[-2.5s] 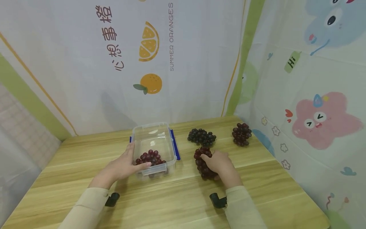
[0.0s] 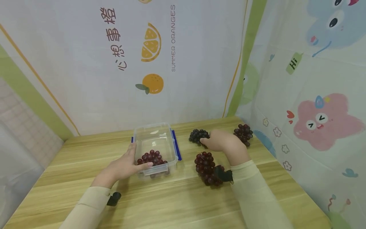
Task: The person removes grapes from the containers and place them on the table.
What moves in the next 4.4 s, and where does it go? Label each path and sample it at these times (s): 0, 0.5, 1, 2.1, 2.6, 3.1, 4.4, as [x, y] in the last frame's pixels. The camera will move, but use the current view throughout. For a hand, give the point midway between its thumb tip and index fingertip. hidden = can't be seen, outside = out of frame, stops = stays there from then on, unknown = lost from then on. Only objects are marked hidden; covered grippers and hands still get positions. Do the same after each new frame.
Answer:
purplish red grape bunch: [152, 160] [152, 160] [152, 160] [153, 161] [153, 161] [153, 161] [158, 147]
right hand: [203, 142] [179, 137] [145, 144] [143, 165] [141, 165] [144, 166] [148, 146]

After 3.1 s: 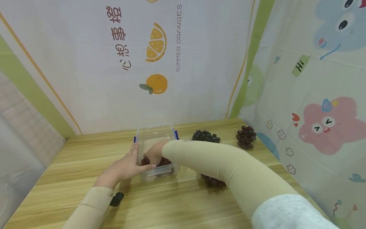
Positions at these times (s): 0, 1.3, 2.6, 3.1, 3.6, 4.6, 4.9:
purplish red grape bunch: [157, 162] [163, 148] [166, 126] [193, 130] [207, 135] [239, 134] [249, 138]
right hand: [147, 167] [152, 148] [156, 118] [189, 120] [206, 126] [240, 125] [250, 130]

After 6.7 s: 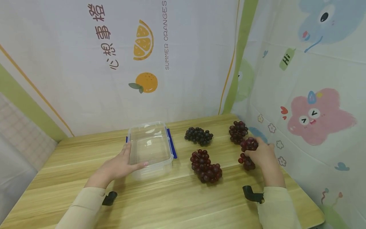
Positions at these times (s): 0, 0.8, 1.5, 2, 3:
purplish red grape bunch: [249, 153] [249, 157] [248, 157] [246, 157] [248, 161]
right hand: [249, 145] [248, 149] [245, 153] [244, 154] [247, 157]

